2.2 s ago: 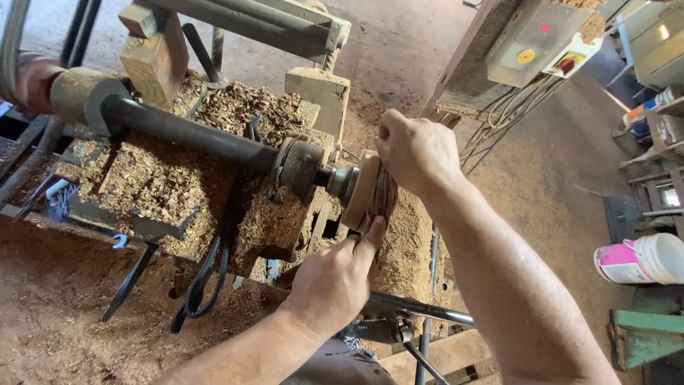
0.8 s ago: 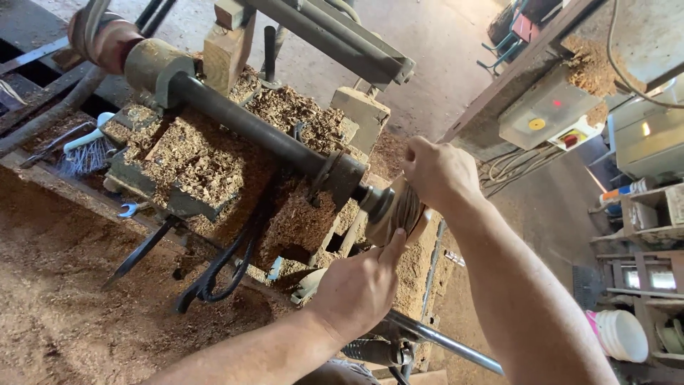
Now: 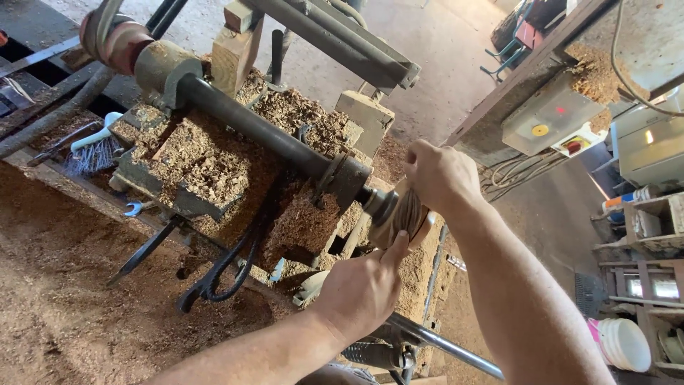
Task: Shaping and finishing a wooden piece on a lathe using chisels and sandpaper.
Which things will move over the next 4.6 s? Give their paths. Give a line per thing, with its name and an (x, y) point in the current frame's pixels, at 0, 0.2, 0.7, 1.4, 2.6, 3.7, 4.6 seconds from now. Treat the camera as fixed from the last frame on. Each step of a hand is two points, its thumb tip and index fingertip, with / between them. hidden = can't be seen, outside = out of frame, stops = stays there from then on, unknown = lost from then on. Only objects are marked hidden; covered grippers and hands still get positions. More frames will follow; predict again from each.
brown polishing rag: (409, 213) (408, 213) (415, 210) (409, 210) (407, 211) (423, 225) (407, 212)
left hand: (401, 278)/(403, 235) (400, 273)/(405, 234) (400, 268)/(405, 224) (392, 269)/(401, 228) (394, 276)/(401, 229) (400, 278)/(419, 240) (399, 275)/(404, 235)
right hand: (406, 163)/(414, 169) (399, 163)/(409, 169) (411, 169)/(425, 173) (403, 162)/(411, 167) (399, 162)/(405, 167) (430, 172)/(432, 179) (406, 166)/(408, 173)

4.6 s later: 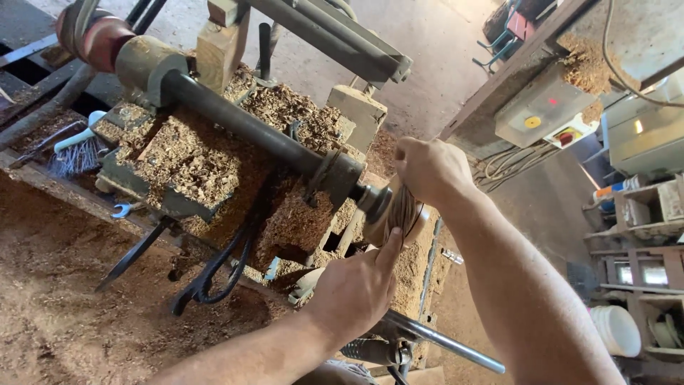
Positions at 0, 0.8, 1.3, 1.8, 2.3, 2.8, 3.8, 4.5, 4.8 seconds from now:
brown polishing rag: (403, 209) (401, 209) (400, 209) (401, 209) (400, 208) (403, 208) (416, 218) (406, 213) (403, 214)
right hand: (400, 161)/(403, 168) (389, 160)/(398, 166) (390, 159)/(395, 167) (387, 160)/(395, 166) (388, 160)/(393, 164) (384, 165)/(395, 168) (415, 167)/(413, 172) (409, 161)/(408, 169) (402, 159)/(408, 177)

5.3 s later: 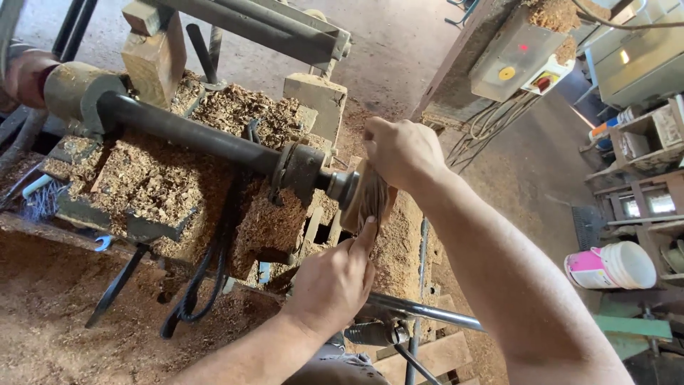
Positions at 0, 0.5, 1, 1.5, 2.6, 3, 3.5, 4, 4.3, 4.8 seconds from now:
brown polishing rag: (373, 197) (392, 210) (400, 245) (397, 235) (397, 245) (393, 236) (389, 232) (385, 226) (385, 227) (376, 245)
left hand: (370, 261)/(372, 218) (372, 261)/(388, 236) (380, 257)/(394, 242) (385, 265)/(398, 242) (390, 265)/(401, 250) (383, 261)/(395, 227) (380, 264)/(386, 224) (374, 266)/(382, 224) (372, 267)/(382, 226) (372, 280)/(385, 262)
right hand: (370, 140)/(373, 148) (400, 147)/(397, 147) (415, 252)/(403, 243) (408, 229)/(406, 232) (402, 235)/(400, 237) (393, 220)/(409, 226) (385, 217)/(403, 225) (381, 217)/(402, 224) (380, 220)/(401, 228) (387, 234)/(403, 238)

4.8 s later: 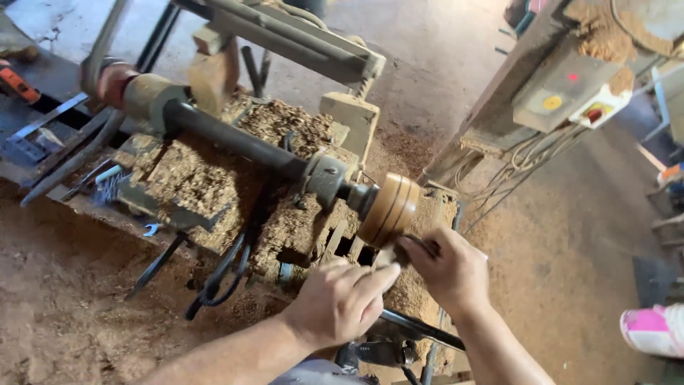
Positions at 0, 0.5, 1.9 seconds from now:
brown polishing rag: (391, 255) (334, 363) (449, 384)
left hand: (382, 285)/(397, 269) (288, 375)/(312, 331) outside
right hand: (405, 247)/(421, 253) (360, 384)/(376, 356) outside

